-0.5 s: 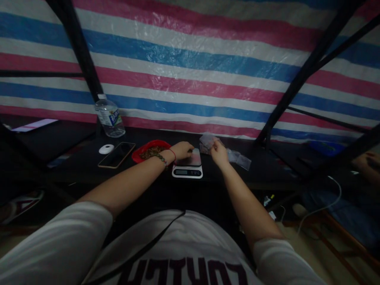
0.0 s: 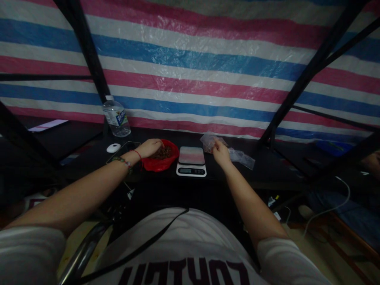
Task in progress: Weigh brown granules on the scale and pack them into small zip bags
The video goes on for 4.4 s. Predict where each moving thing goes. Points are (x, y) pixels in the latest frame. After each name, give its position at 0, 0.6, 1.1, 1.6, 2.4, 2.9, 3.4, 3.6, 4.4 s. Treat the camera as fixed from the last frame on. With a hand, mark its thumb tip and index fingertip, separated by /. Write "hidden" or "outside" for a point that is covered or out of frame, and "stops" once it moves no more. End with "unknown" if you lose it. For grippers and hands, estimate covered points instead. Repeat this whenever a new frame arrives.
small clear plastic cup: (178, 151) (157, 150) (158, 150) (157, 149) (156, 146) (159, 145) (190, 148) (196, 149) (195, 158)
small clear zip bag: (209, 141) (207, 142) (206, 142) (205, 141) (205, 142) (204, 142) (207, 143) (210, 142) (185, 162)
left hand: (162, 144)/(165, 148) (162, 158)/(157, 149) (161, 156)/(162, 151) (161, 154)/(160, 152) (163, 152)/(161, 144) (165, 149)/(164, 141) (192, 154)/(196, 145) (197, 157)/(202, 146) (190, 169)/(190, 155)
right hand: (214, 147)/(212, 138) (212, 147)/(210, 139) (212, 148)/(210, 139) (212, 148)/(209, 140) (211, 149)/(208, 141) (210, 149)/(208, 142) (211, 146)/(209, 145) (214, 145)/(213, 143) (187, 165)/(184, 159)

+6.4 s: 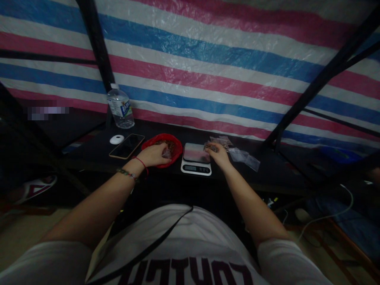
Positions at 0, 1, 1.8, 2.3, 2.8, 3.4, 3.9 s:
small clear plastic cup: (210, 148) (213, 145) (199, 153) stops
small clear zip bag: (167, 152) (165, 143) (165, 144) (165, 146) (168, 147) (167, 147) (165, 144)
left hand: (170, 161)/(167, 154) (172, 147)/(166, 138) (172, 148)/(167, 141) (173, 150)/(168, 142) (175, 153)/(171, 142) (174, 152)/(171, 142) (172, 147)/(168, 140)
right hand: (206, 149)/(206, 145) (209, 147)/(210, 142) (208, 147)/(209, 141) (218, 151)/(220, 157) (220, 153)/(216, 150) (218, 151)/(215, 150) (222, 149)/(219, 148)

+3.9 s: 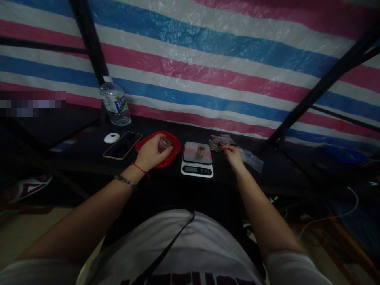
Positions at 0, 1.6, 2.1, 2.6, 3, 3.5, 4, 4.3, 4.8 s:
small clear plastic cup: (200, 153) (175, 138) (182, 135) (200, 148) (200, 151) stops
small clear zip bag: (164, 144) hidden hidden (159, 139) (164, 141) (168, 147) (163, 144) (166, 147) (171, 152)
right hand: (224, 150)/(221, 148) (173, 144)/(170, 137) (180, 142)/(182, 136) (198, 151)/(199, 146) (207, 147)/(209, 143) (222, 150)/(221, 158) (221, 155)/(217, 153) (221, 155)/(217, 154) (202, 150)/(203, 142)

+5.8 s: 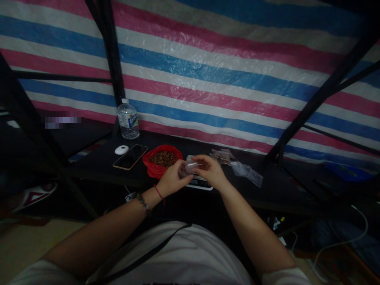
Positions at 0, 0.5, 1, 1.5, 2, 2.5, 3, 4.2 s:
small clear plastic cup: (193, 165) (174, 159) (167, 160) (168, 158) (171, 157) (170, 158) (171, 157) (192, 163)
small clear zip bag: (183, 170) (152, 156) (155, 155) (155, 152) (155, 152) (156, 152) (156, 152) (179, 169)
left hand: (192, 176)/(188, 168) (155, 160)/(153, 154) (158, 163)/(156, 158) (161, 157)/(159, 152) (163, 157)/(160, 153) (162, 157)/(161, 152) (163, 157)/(161, 153) (188, 176)/(183, 168)
right hand: (192, 171)/(192, 159) (175, 164)/(173, 159) (168, 166)/(163, 163) (168, 164)/(167, 156) (171, 161)/(170, 155) (169, 164)/(167, 160) (169, 162)/(168, 156) (196, 163)/(195, 160)

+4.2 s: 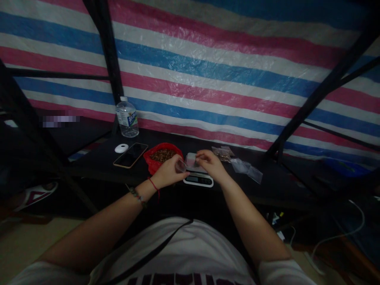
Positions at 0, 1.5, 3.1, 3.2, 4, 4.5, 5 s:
small clear zip bag: (180, 166) (181, 167) (151, 144) stops
left hand: (189, 174)/(184, 165) (189, 174)/(188, 162) (157, 146)/(154, 142) stops
right hand: (197, 161)/(196, 158) (188, 163)/(185, 162) (166, 164)/(161, 162) (166, 163)/(164, 162) (199, 154)/(195, 152) (201, 156)/(198, 156) (203, 153)/(198, 153)

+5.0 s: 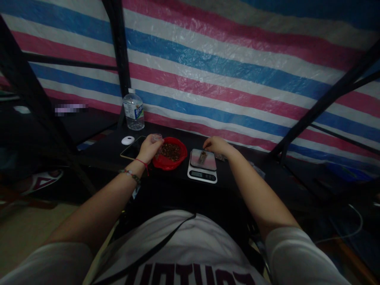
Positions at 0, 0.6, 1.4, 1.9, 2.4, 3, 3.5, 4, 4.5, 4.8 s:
small clear plastic cup: (202, 158) (202, 158) (203, 157) (203, 157) (207, 154) (205, 161) (209, 151) hidden hidden hidden
small clear zip bag: (156, 138) (157, 138) (157, 140) (172, 147) (188, 160) (193, 166) (182, 171) (182, 171) (199, 167) (200, 167)
left hand: (163, 140)/(160, 137) (164, 141)/(160, 137) (166, 141)/(162, 138) (181, 150)/(175, 147) (196, 167)/(192, 159) (202, 175)/(199, 164) (191, 160)/(192, 157) (185, 158)/(195, 160) (202, 180)/(203, 174) (203, 174)/(201, 176)
right hand: (208, 150)/(203, 149) (207, 150)/(203, 150) (174, 145)/(163, 141) (202, 154)/(205, 145) (201, 159)/(201, 146) (200, 168)/(196, 153) (205, 156)/(205, 145) (201, 158)/(203, 145) (207, 163)/(208, 163) (206, 161)/(205, 164)

